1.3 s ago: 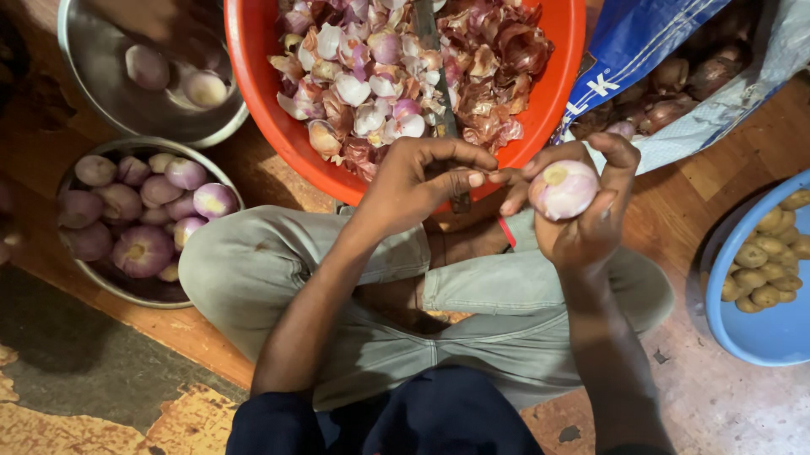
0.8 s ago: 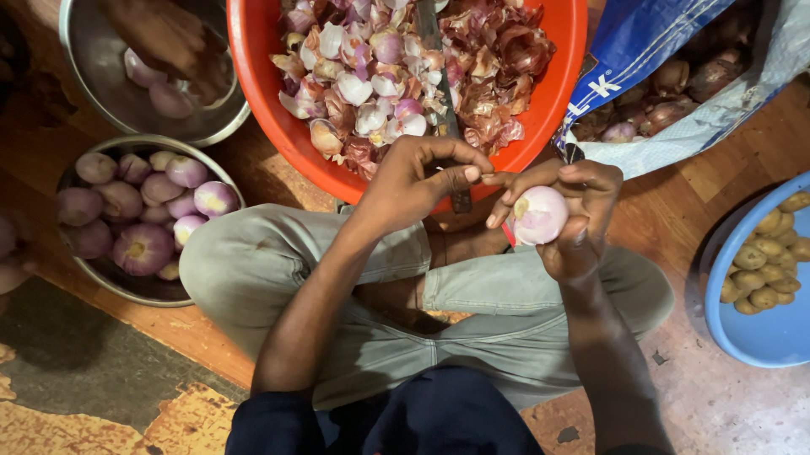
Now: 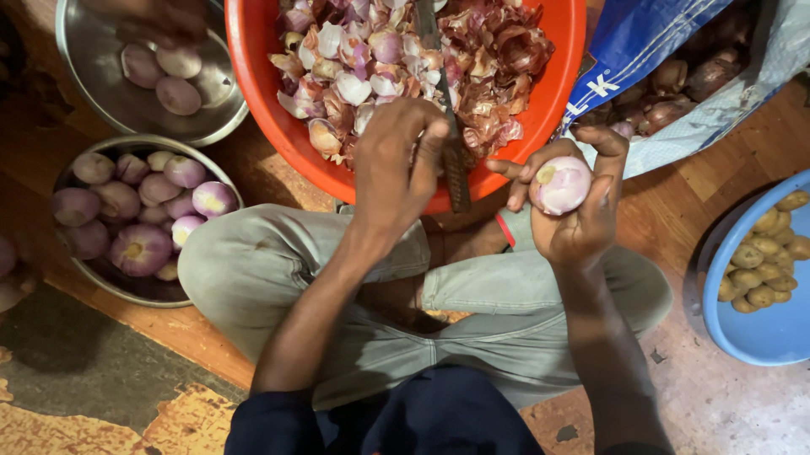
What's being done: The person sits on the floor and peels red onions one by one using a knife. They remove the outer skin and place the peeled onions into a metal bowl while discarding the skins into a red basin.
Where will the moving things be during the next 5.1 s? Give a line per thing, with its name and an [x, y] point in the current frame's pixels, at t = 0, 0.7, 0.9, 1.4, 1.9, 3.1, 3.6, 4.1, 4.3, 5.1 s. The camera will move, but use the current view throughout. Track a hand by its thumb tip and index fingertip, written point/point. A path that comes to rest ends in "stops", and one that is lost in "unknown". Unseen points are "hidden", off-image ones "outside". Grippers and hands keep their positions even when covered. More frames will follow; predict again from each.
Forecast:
peeled red onion: [561, 186] [512, 164] [507, 170] [495, 178] [509, 163] [515, 156] [490, 164] [500, 163] [504, 162] [507, 170]
left hand: [452, 132]/[447, 131] [491, 189]/[488, 148] [478, 192]/[483, 152] [471, 193]/[475, 160] [470, 173]/[480, 147] [445, 150]/[447, 99] [476, 195]/[494, 139] [462, 168]/[471, 150] [466, 174]/[477, 152] [467, 152]/[473, 134]
right hand: [615, 188]/[579, 139] [540, 181]/[537, 144] [534, 187]/[534, 149] [513, 195]/[522, 161] [537, 179]/[532, 142] [536, 157]/[500, 137] [500, 179]/[494, 132] [512, 176]/[499, 132] [527, 173]/[502, 128] [524, 194]/[505, 128]

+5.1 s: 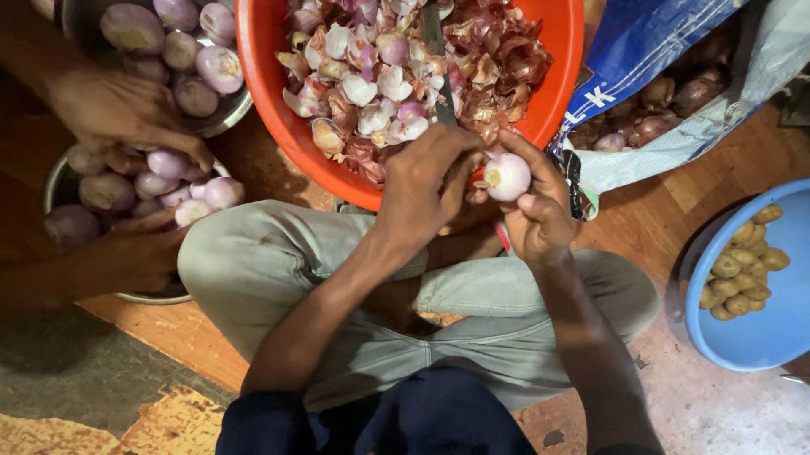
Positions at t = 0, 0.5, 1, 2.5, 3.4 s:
left hand: [470, 157]/[477, 139] [490, 176]/[493, 143] [475, 176]/[490, 145] [475, 217]/[479, 201] [469, 209]/[471, 183]
right hand: [524, 200]/[505, 136] [531, 171]/[517, 131] [527, 174]/[514, 134] [284, 83]/[267, 37] [663, 80]/[690, 51]

